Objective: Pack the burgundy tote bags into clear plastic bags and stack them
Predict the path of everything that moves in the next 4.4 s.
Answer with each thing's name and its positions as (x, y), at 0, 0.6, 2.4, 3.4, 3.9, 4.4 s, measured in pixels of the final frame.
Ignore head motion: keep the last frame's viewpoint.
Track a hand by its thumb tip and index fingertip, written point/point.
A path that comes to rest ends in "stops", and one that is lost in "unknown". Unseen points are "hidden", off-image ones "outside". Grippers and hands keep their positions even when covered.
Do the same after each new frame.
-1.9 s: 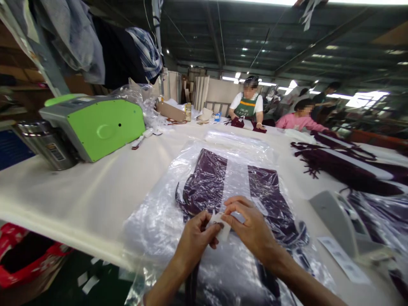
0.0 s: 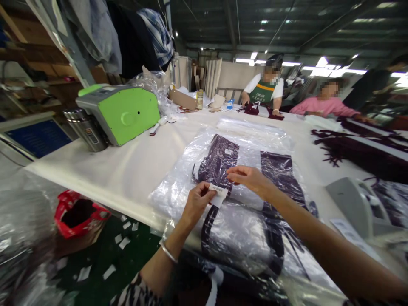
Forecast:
burgundy tote in clear plastic bag: (247, 183) (247, 183) (247, 183) (240, 183) (239, 179) (237, 176)
white barcode label: (217, 195) (263, 224) hidden (165, 171) (201, 181) (230, 190)
left hand: (217, 190)/(215, 191) (269, 228)/(259, 222) unknown
right hand: (228, 175)/(227, 173) (271, 232)/(264, 222) (258, 192)/(253, 180) (248, 189)/(251, 178) unknown

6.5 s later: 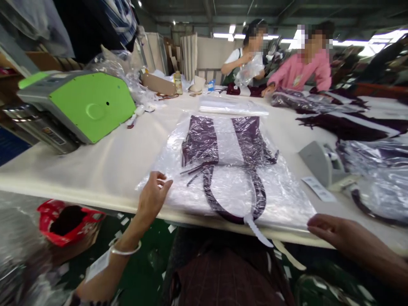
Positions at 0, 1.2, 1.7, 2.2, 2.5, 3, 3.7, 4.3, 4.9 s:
burgundy tote in clear plastic bag: (228, 157) (229, 153) (232, 156) (229, 151) (230, 153) (232, 152) (230, 153) (234, 152) (240, 151)
white barcode label: (98, 266) (161, 259) (170, 242) (171, 233) (173, 229) (167, 240) (135, 209) (132, 234) (128, 242)
left hand: (174, 179)/(168, 180) (240, 224)/(245, 207) (239, 204)/(242, 199) (237, 188)/(241, 181) (230, 187)/(235, 184) (227, 200)/(233, 194) (179, 166)/(176, 164) (183, 173)/(182, 172) (179, 179)/(177, 169)
right hand: (304, 225)/(306, 227) (253, 202)/(245, 192) (258, 196)/(256, 200) (299, 200)/(295, 194) (316, 216)/(321, 217) (262, 159)/(253, 155) (213, 191)/(203, 180) (198, 153)/(192, 141) (205, 156)/(201, 146)

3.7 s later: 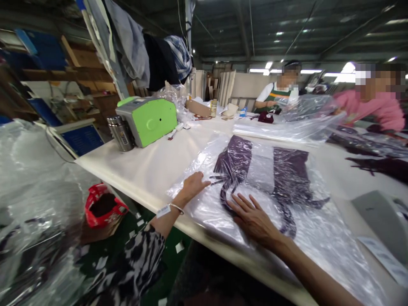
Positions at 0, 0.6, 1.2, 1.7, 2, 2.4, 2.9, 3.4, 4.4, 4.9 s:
burgundy tote in clear plastic bag: (260, 180) (264, 180) (272, 181) (274, 179) (273, 181) (278, 187) (286, 186) (282, 189) (280, 187) (274, 184)
white barcode label: (163, 211) (157, 234) (152, 240) (176, 208) (171, 214) (159, 220) (142, 253) (194, 183) (213, 189) (215, 188)
left hand: (207, 181)/(204, 179) (209, 189)/(208, 188) (204, 194)/(204, 184) (222, 181)/(219, 181) (221, 187)/(219, 185) (223, 192)/(214, 195) (226, 206)/(217, 216) (245, 178)/(246, 173) (261, 179)/(259, 175) (261, 178)/(257, 177)
right hand: (237, 216)/(227, 202) (225, 174)/(221, 161) (232, 178)/(229, 167) (226, 169)/(226, 159) (228, 169)/(226, 163) (237, 170)/(242, 159) (237, 217)/(237, 188) (270, 190)/(271, 190) (271, 182)/(274, 185) outside

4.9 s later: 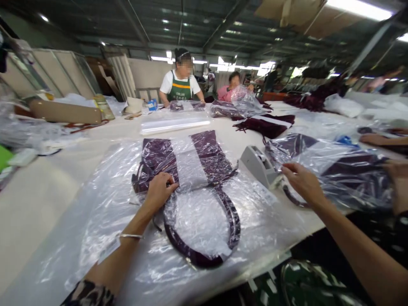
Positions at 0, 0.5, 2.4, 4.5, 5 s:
burgundy tote in clear plastic bag: (190, 183) (191, 181) (188, 181) (167, 185) (166, 185)
white barcode label: (110, 248) (112, 246) (126, 245) hidden outside
right hand: (280, 167)/(279, 168) (278, 164)/(278, 167) (182, 186)/(190, 183) (152, 258)/(155, 259) (146, 272)/(150, 275)

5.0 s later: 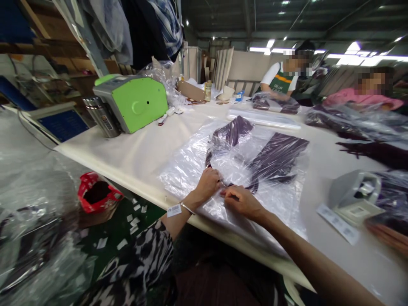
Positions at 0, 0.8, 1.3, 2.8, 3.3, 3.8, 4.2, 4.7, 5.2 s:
burgundy tote in clear plastic bag: (254, 157) (253, 154) (251, 154) (253, 160) (247, 156) stops
white barcode label: (174, 210) (153, 220) (162, 215) (151, 225) (147, 227) (183, 174) (190, 168) stops
left hand: (223, 184)/(221, 183) (214, 190)/(220, 183) (221, 191)/(221, 192) (214, 195)/(214, 195) (209, 190)/(207, 193) (234, 156)/(231, 154) (233, 154)/(231, 156) (235, 153)/(232, 158) (234, 151)/(233, 154)
right hand: (226, 198)/(227, 201) (226, 177)/(227, 178) (225, 182)/(224, 184) (284, 192)/(282, 195) (240, 153)/(241, 157) (234, 157)/(236, 158) (232, 157)/(237, 158) (234, 156)/(238, 155) (239, 155)/(238, 153)

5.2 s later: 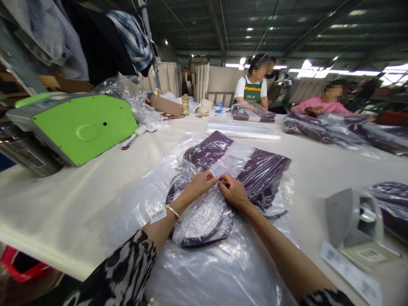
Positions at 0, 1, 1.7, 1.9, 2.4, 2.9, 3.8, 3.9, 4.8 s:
white barcode label: (158, 215) (164, 211) (174, 204) (174, 204) (179, 203) (179, 205) (175, 208) (175, 206) (178, 208)
right hand: (220, 184)/(219, 181) (240, 193)/(242, 190) (383, 229)/(373, 235) (371, 226)/(368, 232) (405, 230)/(406, 235) (375, 218)/(373, 226) (365, 224)/(380, 228) (362, 225)/(371, 223) (375, 227)/(372, 222)

